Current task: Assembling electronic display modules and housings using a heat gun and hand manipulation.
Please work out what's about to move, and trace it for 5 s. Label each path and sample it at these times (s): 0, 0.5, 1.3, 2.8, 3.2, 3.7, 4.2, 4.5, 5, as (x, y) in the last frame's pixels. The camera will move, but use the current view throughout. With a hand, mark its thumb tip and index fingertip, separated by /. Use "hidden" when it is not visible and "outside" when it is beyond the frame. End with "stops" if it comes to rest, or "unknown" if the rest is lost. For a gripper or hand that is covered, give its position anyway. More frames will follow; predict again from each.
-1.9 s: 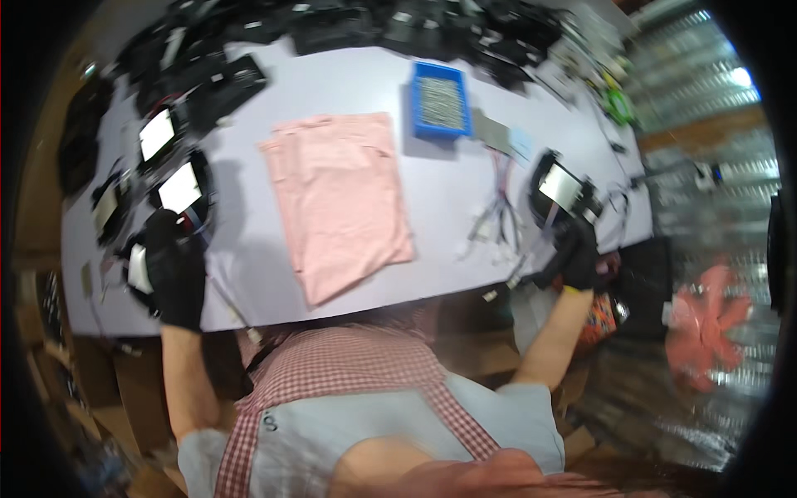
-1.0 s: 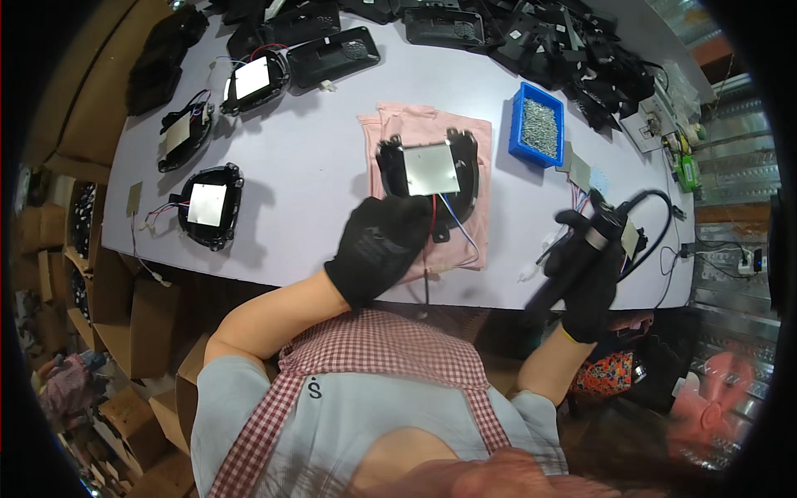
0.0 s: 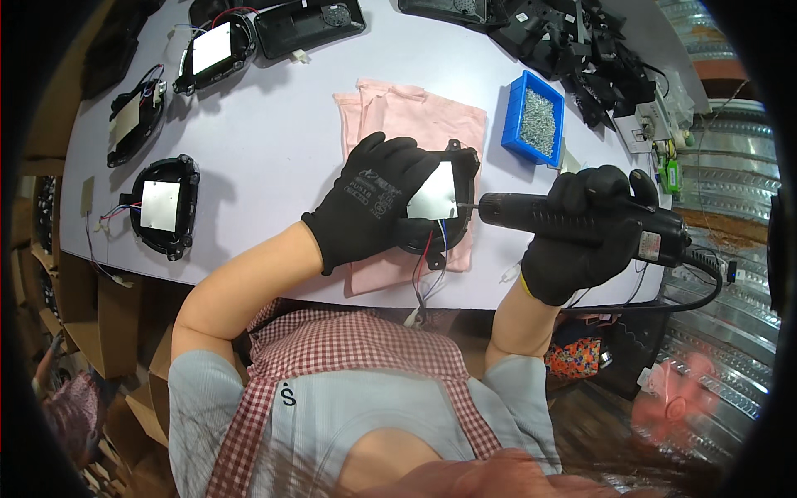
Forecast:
black corded electric screwdriver: (579, 223) (573, 217) (570, 203) (557, 173) (529, 212) (531, 206) (519, 191) (509, 191) (534, 201)
black rounded lamp housing: (436, 202) (436, 202) (440, 201) (417, 201) (435, 204) (434, 200) (426, 215) (430, 209) (432, 206)
left hand: (430, 227)/(442, 162) (430, 225)/(442, 162) (433, 230)/(442, 174) (326, 203)/(316, 170) (424, 228)/(412, 157) (425, 224)/(412, 159) (422, 223)/(419, 160) (422, 219)/(417, 157) (412, 212)/(402, 200)
right hand: (634, 234)/(640, 171) (628, 224)/(633, 168) (571, 219)/(568, 156) (606, 181)/(583, 153) (573, 223)/(574, 144) (572, 219)/(569, 141) (509, 198)/(497, 161) (495, 234)/(487, 158) (577, 217)/(554, 147)

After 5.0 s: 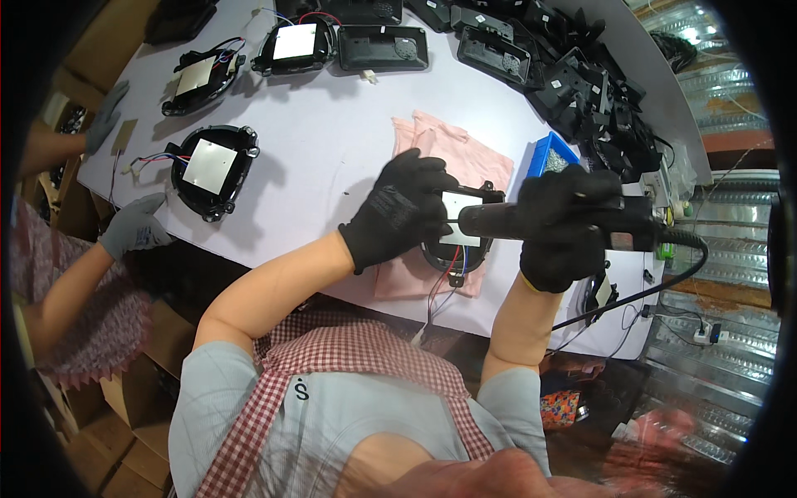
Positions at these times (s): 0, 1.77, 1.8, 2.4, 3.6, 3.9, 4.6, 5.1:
black corded electric screwdriver: (558, 223) (563, 281) (564, 283) (567, 283) (582, 305) (567, 311) (578, 326) (577, 311)
square metal-backed board with wires: (460, 219) (447, 224) (448, 224) (395, 222) hidden hidden hidden (387, 194)
square metal-backed board with wires: hidden hidden hidden (572, 224) (572, 224) (572, 224) (595, 220) (695, 252)
left hand: (441, 234)/(435, 221) (431, 260)/(453, 189) (432, 261)/(453, 189) (371, 259)/(382, 186) (439, 206)/(467, 144) (563, 239)/(573, 214) (593, 215)/(622, 199) (692, 224)/(714, 213)
right hand: (587, 237)/(576, 187) (565, 255)/(573, 238) (567, 255)/(574, 239) (565, 255)/(565, 250) (593, 281)/(591, 267) (576, 293)/(581, 278) (580, 316)/(587, 291) (580, 296)/(588, 266)

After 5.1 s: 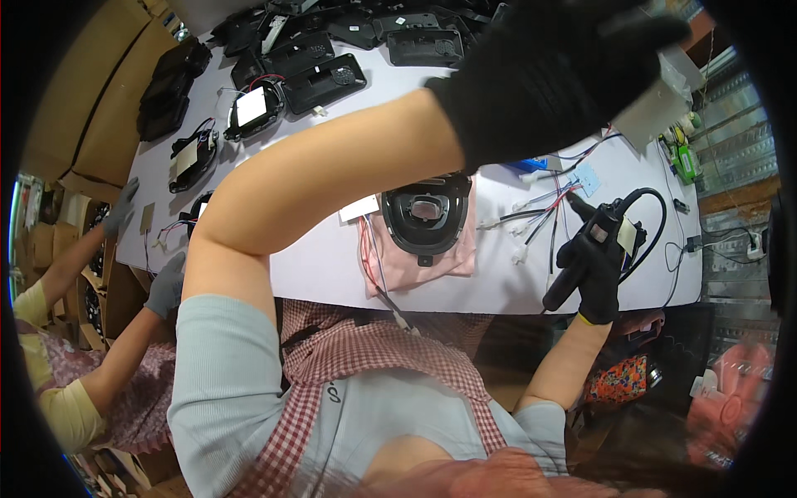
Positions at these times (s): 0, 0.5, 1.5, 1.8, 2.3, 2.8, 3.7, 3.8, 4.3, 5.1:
black corded electric screwdriver: (583, 256) (517, 251) (481, 257) (486, 255) (501, 262) (500, 264) (506, 278) (516, 286) (523, 282) (476, 269)
square metal-backed board with wires: (650, 112) (342, 160) (337, 174) (337, 174) (346, 178) (352, 175) (330, 174) (320, 169) (322, 172) (412, 198)
left hand: (617, 79)/(632, 48) (316, 181)/(330, 132) (424, 230)/(414, 208) (420, 232)/(414, 195) (320, 190)/(346, 153) (338, 182)/(350, 154) (320, 170)/(322, 148) (310, 168)/(318, 149) (315, 155)/(324, 150) (409, 185)/(408, 188)
right hand: (579, 239)/(579, 204) (501, 238)/(500, 199) (479, 235)/(463, 219) (483, 231)/(467, 217) (508, 232)/(489, 219) (506, 232)/(487, 221) (503, 257)/(490, 235) (511, 265)/(498, 243) (526, 262)/(513, 239) (469, 252)/(455, 233)

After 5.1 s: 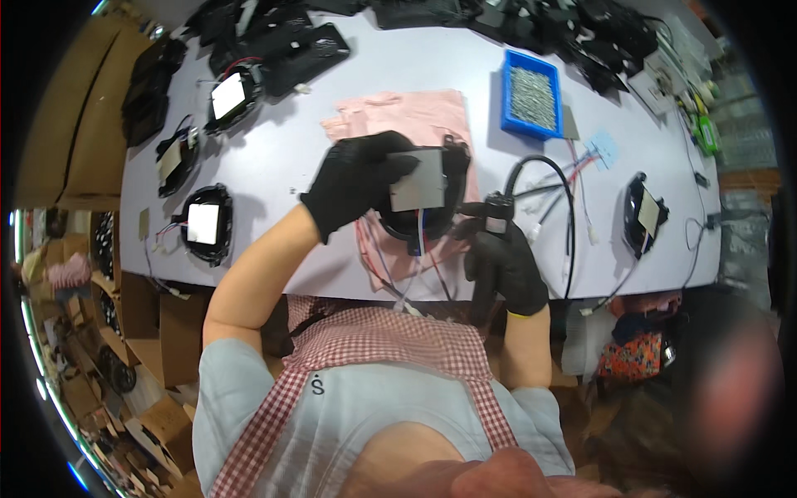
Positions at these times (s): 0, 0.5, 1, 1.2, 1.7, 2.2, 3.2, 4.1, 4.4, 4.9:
black corded electric screwdriver: (489, 255) (534, 266) (558, 260) (539, 253) (521, 252) (533, 212) (589, 206) (593, 197) (587, 177) (578, 169)
left hand: (412, 164)/(411, 165) (294, 183)/(290, 175) (306, 187)/(302, 185) (372, 222)/(379, 208) (387, 231)/(400, 239) (379, 219)/(374, 178) (411, 218)/(417, 152) (401, 202)/(423, 145) (402, 204)/(420, 152) unknown
right hand: (482, 237)/(466, 213) (544, 246)/(527, 206) (605, 261)/(589, 186) (638, 272)/(624, 193) (629, 292)/(626, 206) (635, 222)/(595, 146) (693, 243)/(656, 142) (699, 262)/(663, 130) (688, 241)/(644, 107) (675, 217)/(605, 87)

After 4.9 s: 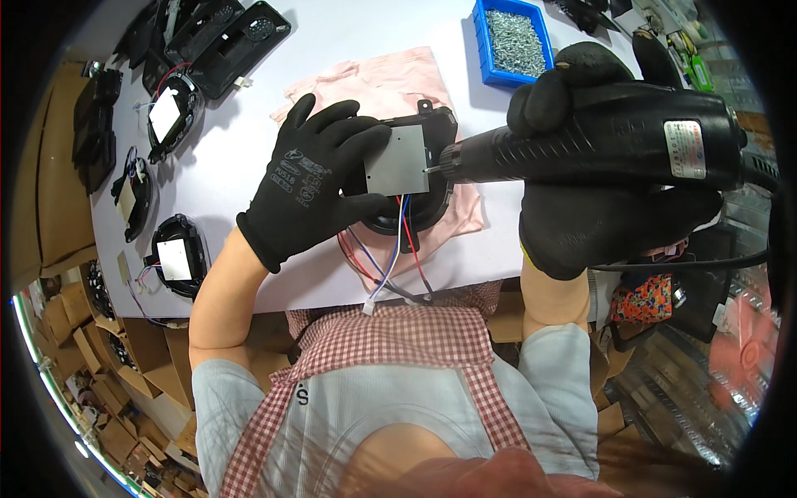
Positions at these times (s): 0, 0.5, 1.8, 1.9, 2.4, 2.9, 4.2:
black corded electric screwdriver: (598, 142) (581, 136) (433, 18) (438, 17) (468, 45) (520, 95) (407, 11)
black rounded lamp housing: (403, 172) (403, 171) (403, 190) (401, 190) (409, 189) (406, 177) (384, 198)
right hand: (714, 207)/(629, 35) (692, 192)/(576, 19) (320, 118)/outside (339, 109)/outside (372, 92)/(381, 31) (423, 95)/(437, 42) (320, 120)/outside

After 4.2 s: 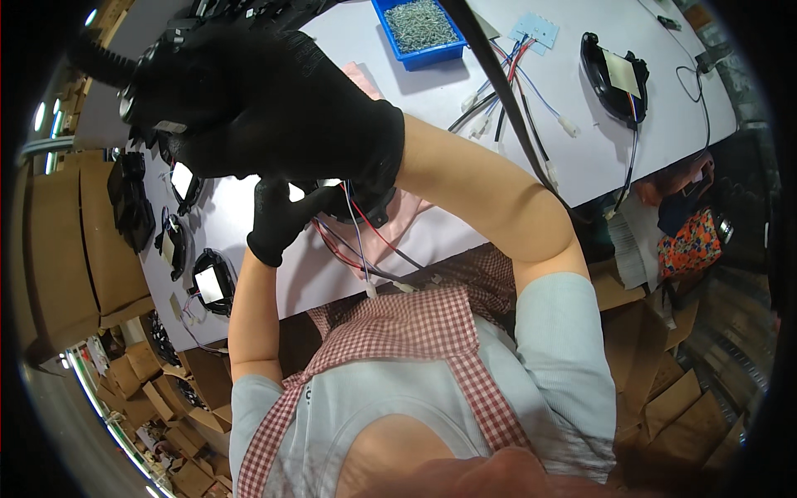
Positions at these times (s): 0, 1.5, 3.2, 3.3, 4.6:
black corded electric screwdriver: (193, 97) (287, 62) (438, 103) (439, 105) (392, 200)
black rounded lamp housing: (355, 197) (369, 166) (351, 166) stops
left hand: (332, 191)/(316, 172) (354, 187)/(335, 149) (268, 226)/(258, 224) (267, 226)/(258, 223) (330, 225)/(352, 236)
right hand: (184, 154)/(159, 97) (256, 123)/(247, 70) (580, 29)/outside (579, 29)/outside (526, 219)/(386, 64)

